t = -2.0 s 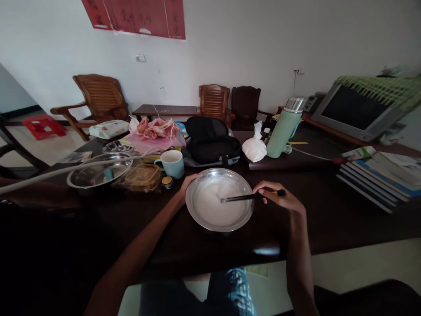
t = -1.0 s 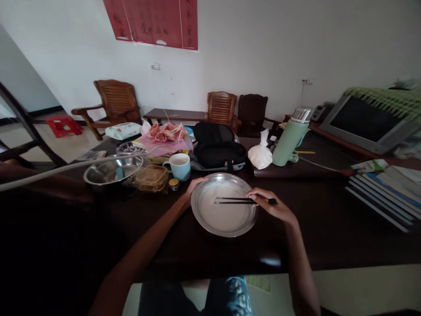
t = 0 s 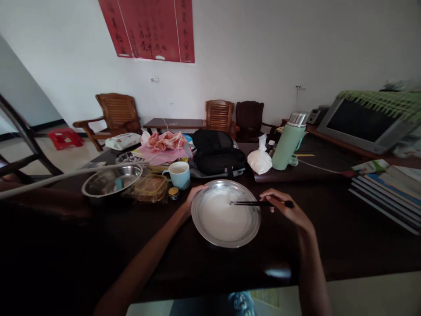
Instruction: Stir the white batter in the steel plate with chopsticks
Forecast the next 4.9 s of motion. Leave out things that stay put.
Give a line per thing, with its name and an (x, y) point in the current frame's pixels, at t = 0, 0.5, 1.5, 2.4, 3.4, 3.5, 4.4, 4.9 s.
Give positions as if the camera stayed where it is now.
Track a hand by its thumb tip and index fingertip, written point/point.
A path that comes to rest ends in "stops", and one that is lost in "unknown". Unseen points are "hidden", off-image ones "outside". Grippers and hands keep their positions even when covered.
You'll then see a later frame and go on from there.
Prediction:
pair of black chopsticks: (262, 204) (258, 206) (244, 214) (246, 204) (249, 211) (243, 203) (244, 200) (250, 204)
right hand: (263, 197)/(258, 200) (260, 201)/(256, 206) (254, 203)/(249, 208) (253, 199)/(249, 204) (254, 199)/(251, 205) (251, 196)/(248, 202) (251, 197)/(249, 202) (254, 203)/(250, 203)

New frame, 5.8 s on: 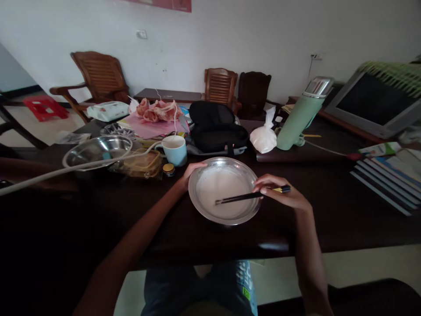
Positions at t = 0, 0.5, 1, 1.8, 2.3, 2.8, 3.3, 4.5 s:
pair of black chopsticks: (253, 195) (253, 194) (254, 195) (257, 183) (259, 182) (257, 181) (256, 181) (268, 196)
right hand: (260, 189)/(256, 186) (260, 185)/(257, 187) (263, 185)/(258, 187) (263, 181)/(260, 183) (264, 177)/(261, 181) (263, 179)/(260, 183) (261, 178)/(257, 181) (275, 177)/(268, 182)

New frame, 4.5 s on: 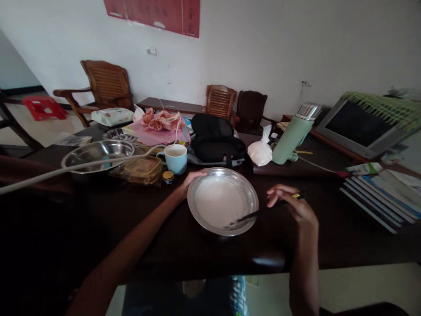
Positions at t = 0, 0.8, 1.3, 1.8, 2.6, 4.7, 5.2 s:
pair of black chopsticks: (266, 209) (250, 195) (254, 195) (263, 194) (265, 194) (258, 200) (269, 200)
right hand: (272, 190)/(265, 195) (257, 193)/(251, 193) (258, 190)/(254, 194) (264, 190)/(260, 193) (266, 192)/(262, 192) (267, 194)/(266, 203) (270, 190)/(270, 200)

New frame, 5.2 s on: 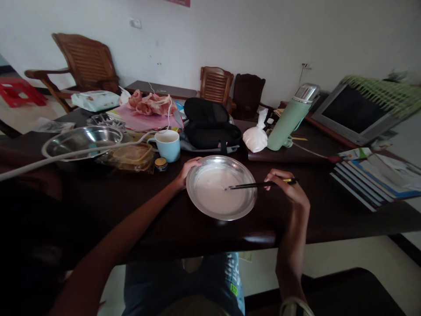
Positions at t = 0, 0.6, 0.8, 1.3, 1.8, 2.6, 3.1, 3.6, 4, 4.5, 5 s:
pair of black chopsticks: (261, 184) (265, 180) (255, 179) (248, 187) (260, 175) (266, 184) (244, 173) (268, 180) (250, 184) (249, 175) (264, 182)
right hand: (262, 174)/(262, 184) (262, 171)/(261, 180) (262, 171)/(260, 179) (256, 175)/(255, 183) (263, 169)/(261, 176) (259, 173)/(256, 179) (257, 171)/(253, 177) (258, 171)/(256, 177) (256, 174)/(252, 180) (258, 172)/(254, 177) (261, 173)/(257, 180)

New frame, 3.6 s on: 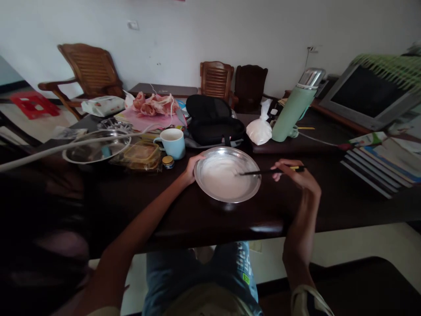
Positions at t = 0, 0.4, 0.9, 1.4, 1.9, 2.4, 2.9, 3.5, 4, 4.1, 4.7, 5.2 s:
pair of black chopsticks: (270, 171) (252, 176) (251, 167) (267, 173) (247, 178) (263, 167) (255, 181) (260, 179) (264, 175) (251, 178) (251, 172) (256, 181)
right hand: (260, 163)/(259, 169) (258, 166)/(254, 173) (260, 164)/(257, 169) (263, 165)/(260, 172) (257, 172)/(252, 177) (264, 163)/(259, 170) (261, 170)/(258, 178) (260, 169)/(257, 177) stops

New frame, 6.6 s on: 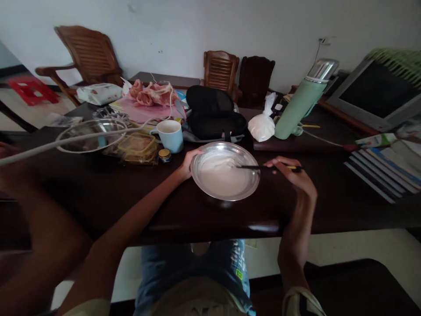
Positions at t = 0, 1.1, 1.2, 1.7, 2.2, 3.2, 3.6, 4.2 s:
pair of black chopsticks: (268, 168) (250, 162) (264, 174) (265, 163) (246, 168) (262, 162) (268, 176) (274, 173)

